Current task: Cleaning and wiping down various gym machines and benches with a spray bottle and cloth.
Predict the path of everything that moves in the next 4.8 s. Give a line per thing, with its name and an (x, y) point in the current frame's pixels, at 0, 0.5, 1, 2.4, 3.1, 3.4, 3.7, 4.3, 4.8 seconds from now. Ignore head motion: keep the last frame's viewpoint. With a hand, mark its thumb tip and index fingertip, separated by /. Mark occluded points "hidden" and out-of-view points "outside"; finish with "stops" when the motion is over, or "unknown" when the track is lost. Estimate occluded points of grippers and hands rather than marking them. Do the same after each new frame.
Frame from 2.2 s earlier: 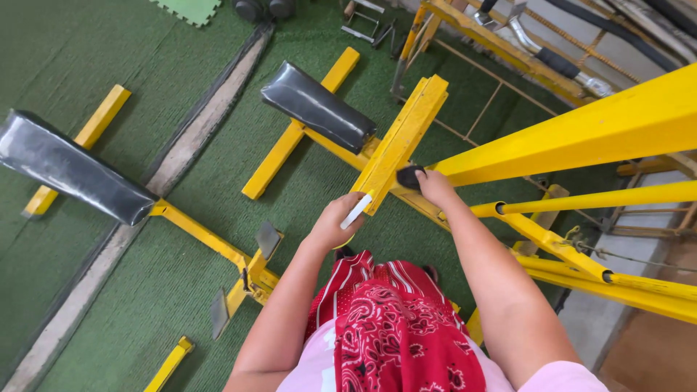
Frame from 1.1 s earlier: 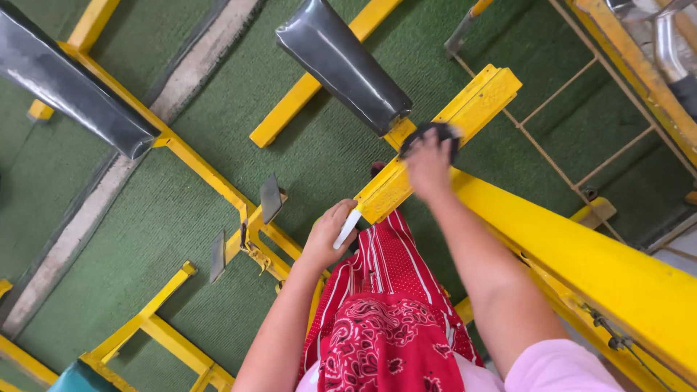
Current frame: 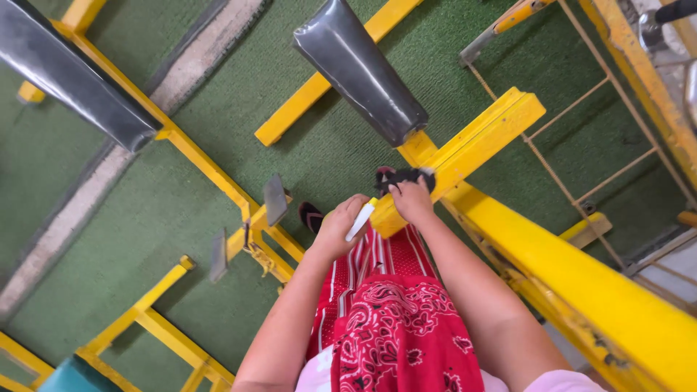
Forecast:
yellow spray bottle with white trigger head: (354, 223) (333, 214) (314, 208) (371, 127) (376, 119) (406, 79) (411, 46) (304, 2) outside
black cleaning cloth: (405, 180) (357, 190) (355, 182) (453, 145) (446, 57) (476, 88) outside outside outside
left hand: (364, 227)/(366, 202) (338, 219)/(336, 196) (323, 213)/(325, 185) (385, 136)/(386, 108) (392, 120)/(387, 95) (425, 74)/(416, 50) (421, 31)/(403, 13) outside outside
right hand: (396, 184)/(401, 182) (372, 193)/(360, 188) (369, 179)/(356, 175) (458, 165)/(437, 152) (442, 78)/(435, 45) (474, 62)/(469, 75) outside outside outside

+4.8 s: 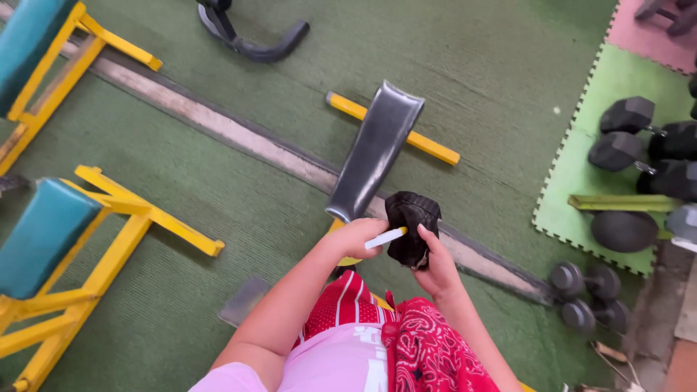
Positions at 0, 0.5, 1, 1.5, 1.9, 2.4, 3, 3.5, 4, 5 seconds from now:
yellow spray bottle with white trigger head: (370, 244) (345, 126) (343, 61) outside outside outside outside outside outside outside
black cleaning cloth: (412, 228) (379, 93) (360, 15) outside outside outside outside outside outside outside
left hand: (378, 249)/(384, 238) (357, 126)/(357, 115) (351, 60)/(347, 53) outside outside outside outside outside outside outside
right hand: (422, 229)/(409, 222) (391, 82)/(373, 88) (370, 2)/(356, 16) outside outside outside outside outside outside outside

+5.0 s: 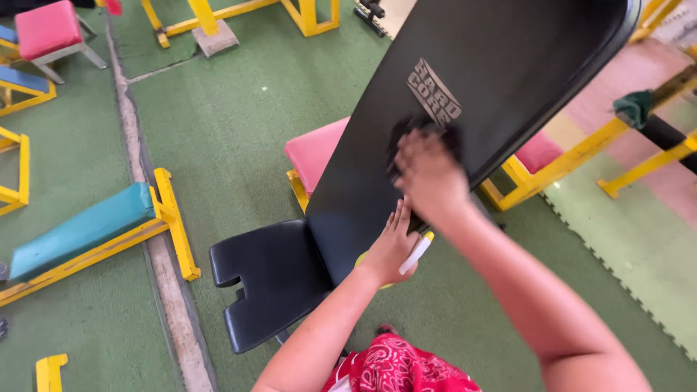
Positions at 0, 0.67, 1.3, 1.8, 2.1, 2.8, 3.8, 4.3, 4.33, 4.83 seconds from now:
yellow spray bottle with white trigger head: (401, 261) (377, 260) (346, 268) (372, 273) (375, 259) (396, 239) (336, 274) (325, 268) (326, 268) (323, 262)
black cleaning cloth: (424, 147) (427, 174) (465, 18) outside outside (448, 142) (383, 243) (341, 226) (343, 224) (461, 41)
left hand: (411, 256)/(412, 245) (388, 252)/(390, 233) (361, 240)/(345, 222) (399, 243)/(379, 237) (403, 229)/(382, 228) (416, 226)/(412, 201) (346, 265)/(346, 249) (336, 256)/(337, 251) (337, 257)/(337, 251) (331, 255)/(332, 237)
right hand: (406, 183)/(407, 156) (408, 199)/(415, 172) (486, 26)/(484, 26) outside outside (425, 187)/(419, 151) (382, 238)/(382, 234) (355, 211)/(342, 215) (358, 207)/(344, 212) (460, 42)/(472, 30)

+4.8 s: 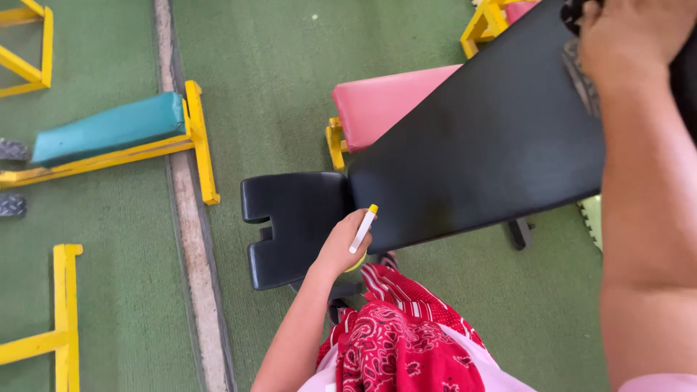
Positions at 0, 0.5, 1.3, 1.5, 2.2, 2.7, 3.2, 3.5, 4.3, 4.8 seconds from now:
yellow spray bottle with white trigger head: (358, 240) (342, 242) (354, 261) (357, 279) (392, 286) (385, 288) (398, 256) (395, 242) (385, 219) (380, 201)
black cleaning cloth: (583, 15) (439, 142) (392, 190) (434, 152) (651, 160) (528, 201) (607, 112) (495, 153) (464, 89) (410, 128)
left hand: (368, 235)/(372, 216) (353, 239)/(352, 212) (364, 260)/(358, 231) (371, 279)/(371, 249) (402, 286)/(408, 265) (395, 288)/(402, 268) (406, 254)/(413, 234) (403, 239)/(406, 220) (403, 210)/(390, 196) (398, 192)/(383, 174)
right hand: (583, 17)/(603, 3) (408, 149)/(422, 140) (386, 212)/(382, 195) (424, 173)/(421, 148) (599, 172)/(626, 142) (502, 224)/(509, 195) (566, 153)/(565, 122) (493, 184)/(468, 167) (450, 110)/(455, 78) (407, 145)/(400, 122)

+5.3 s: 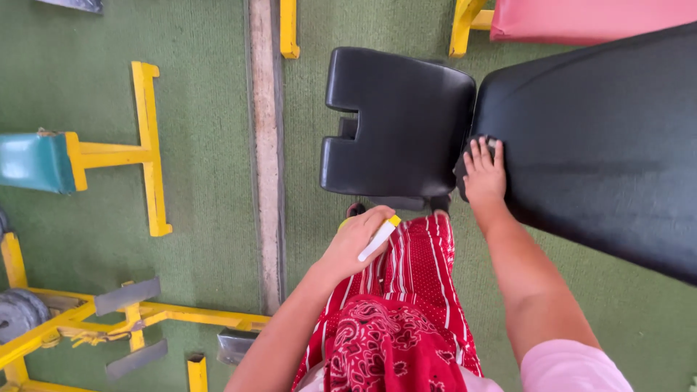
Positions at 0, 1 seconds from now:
yellow spray bottle with white trigger head: (370, 238) (314, 308)
black cleaning cloth: (478, 164) (383, 225)
left hand: (388, 243)/(389, 218) (320, 308)/(318, 289)
right hand: (465, 177)/(467, 153) (369, 236)/(377, 214)

